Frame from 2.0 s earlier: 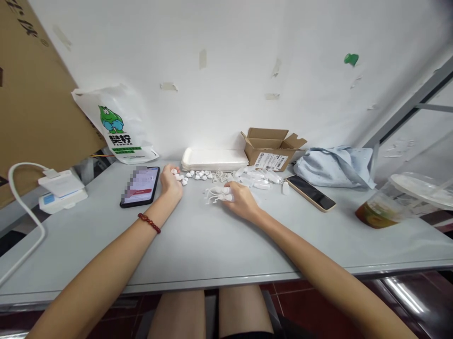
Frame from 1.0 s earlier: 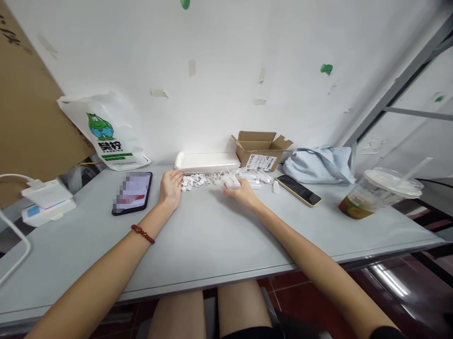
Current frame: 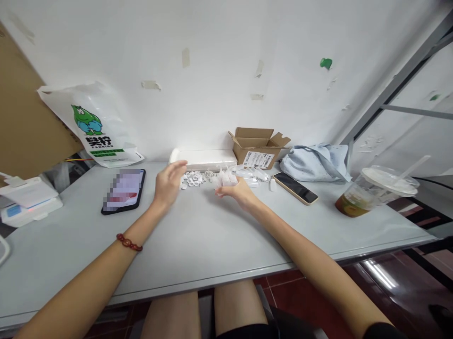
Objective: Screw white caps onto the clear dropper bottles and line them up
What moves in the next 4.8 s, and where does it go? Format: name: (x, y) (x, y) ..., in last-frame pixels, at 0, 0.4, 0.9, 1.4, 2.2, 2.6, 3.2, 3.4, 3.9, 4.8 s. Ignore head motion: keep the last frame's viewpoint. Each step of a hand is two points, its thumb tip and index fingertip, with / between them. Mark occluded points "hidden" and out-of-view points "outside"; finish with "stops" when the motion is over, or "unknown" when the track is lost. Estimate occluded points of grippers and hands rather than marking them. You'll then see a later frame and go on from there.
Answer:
bunch of clear dropper bottles: (226, 179) (215, 188) (209, 200) (208, 202) (209, 195) (209, 194) (211, 192) (212, 193) (207, 205) (252, 163)
small white cord loops: hidden hidden hidden hidden (199, 181) (194, 178) (190, 175) (185, 176) (208, 167) hidden
right hand: (217, 191)/(220, 188) (208, 207)/(206, 199) (205, 215)/(202, 206) (203, 217)/(203, 210) (205, 212)/(206, 207) (209, 208)/(212, 204) (216, 202)/(216, 199) (216, 202)/(215, 199) (217, 209)/(206, 205) (250, 167)/(250, 162)

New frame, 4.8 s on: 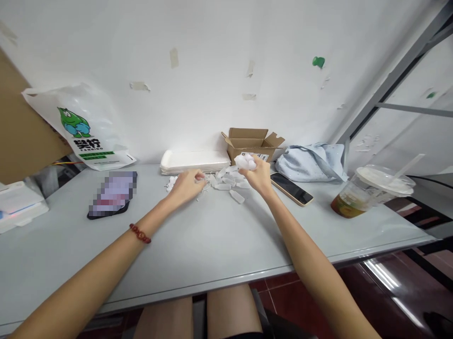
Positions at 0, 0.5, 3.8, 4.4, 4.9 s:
left hand: (205, 181)/(205, 180) (204, 183)/(208, 184) (227, 195)/(237, 188) (225, 198)/(236, 189) (224, 200)/(236, 189)
right hand: (242, 168)/(243, 162) (246, 167)/(248, 164) (240, 182)/(238, 183) (261, 168)/(259, 166) (270, 172)/(275, 171)

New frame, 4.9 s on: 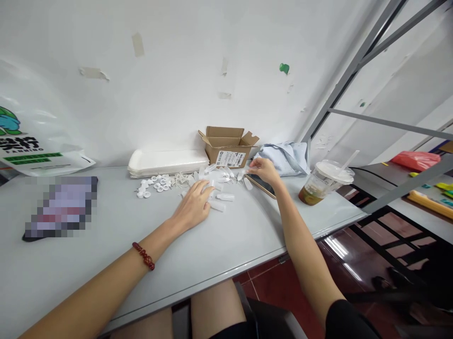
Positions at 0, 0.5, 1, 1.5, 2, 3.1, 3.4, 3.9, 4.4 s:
bunch of white-capped dropper bottles: (243, 176) (243, 177) (243, 177) (242, 179) (237, 175) (236, 178) (238, 165) (192, 178) (178, 200)
left hand: (203, 201)/(215, 189) (203, 201)/(214, 189) (203, 201)/(213, 189) (203, 201)/(213, 189) (204, 202)/(215, 190) (222, 209)/(217, 185) (222, 203)/(214, 182) (181, 185)/(183, 171) (166, 180)/(183, 187)
right hand: (246, 171)/(251, 169) (251, 175)/(249, 173) (250, 187)/(254, 186) (246, 179)/(241, 178) (245, 174)/(234, 170) (241, 180)/(233, 178) (236, 175)/(232, 164) (179, 190)/(184, 185) (164, 217)/(171, 200)

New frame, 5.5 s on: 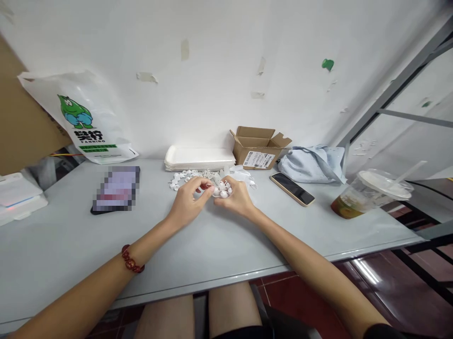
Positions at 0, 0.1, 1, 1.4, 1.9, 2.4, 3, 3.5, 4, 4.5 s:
bunch of white-capped dropper bottles: (222, 189) (221, 190) (218, 193) (217, 191) (216, 195) (215, 196) (215, 196) (215, 195) (213, 195) (229, 180)
left hand: (212, 187)/(212, 188) (211, 189)/(212, 191) (214, 193)/(213, 194) (212, 190)/(211, 199) (204, 182)/(204, 190) (209, 187)/(206, 194) (217, 195)/(219, 196) (211, 190)/(212, 191) (208, 189)/(208, 196) (216, 190)/(215, 187)
right hand: (215, 198)/(221, 190) (215, 200)/(220, 192) (213, 201)/(215, 191) (213, 200)/(215, 188) (215, 204)/(215, 192) (215, 204)/(215, 192) (215, 201)/(215, 192) (221, 200)/(217, 193) (217, 201)/(214, 194) (219, 188)/(228, 183)

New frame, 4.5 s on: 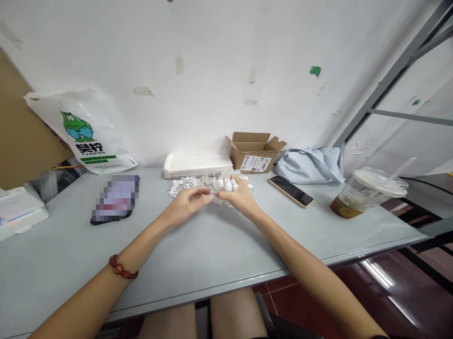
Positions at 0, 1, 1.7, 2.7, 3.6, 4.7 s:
bunch of white-capped dropper bottles: (226, 185) (216, 193) (215, 190) (218, 194) (219, 193) (218, 197)
left hand: (213, 195)/(213, 192) (224, 218)/(226, 204) (214, 214)/(219, 203) (210, 199)/(211, 200) (212, 197)/(212, 197) (212, 204)/(206, 206)
right hand: (216, 193)/(225, 188) (206, 205)/(211, 193) (207, 204)/(214, 195) (215, 209)/(217, 200) stops

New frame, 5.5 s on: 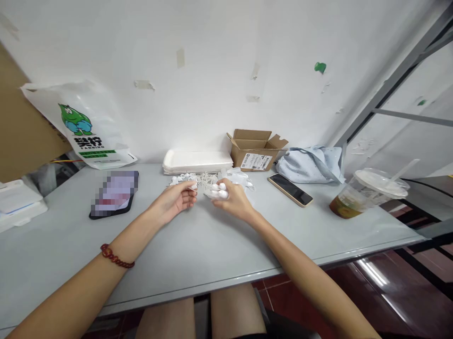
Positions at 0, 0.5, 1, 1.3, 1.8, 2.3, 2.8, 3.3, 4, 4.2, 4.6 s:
bunch of white-capped dropper bottles: (218, 190) (214, 202) (211, 204) (211, 201) (213, 200) (212, 200) (209, 202) (212, 201) (214, 199) stops
left hand: (197, 181)/(195, 188) (208, 197)/(209, 200) (205, 202)/(200, 209) (208, 195)/(193, 204) (207, 197)/(201, 203) (205, 197)/(201, 203) (204, 197)/(192, 204) (205, 193)/(200, 202) (192, 181)/(189, 189) (205, 198)/(208, 194) (208, 202)/(211, 200)
right hand: (214, 200)/(216, 189) (211, 219)/(205, 202) (206, 223)/(200, 198) (209, 219)/(206, 190) (210, 217)/(208, 192) (211, 218)/(208, 193) (209, 222)/(203, 194) (211, 217)/(206, 191) (212, 214)/(209, 192) (211, 211)/(211, 188) (210, 212)/(211, 194)

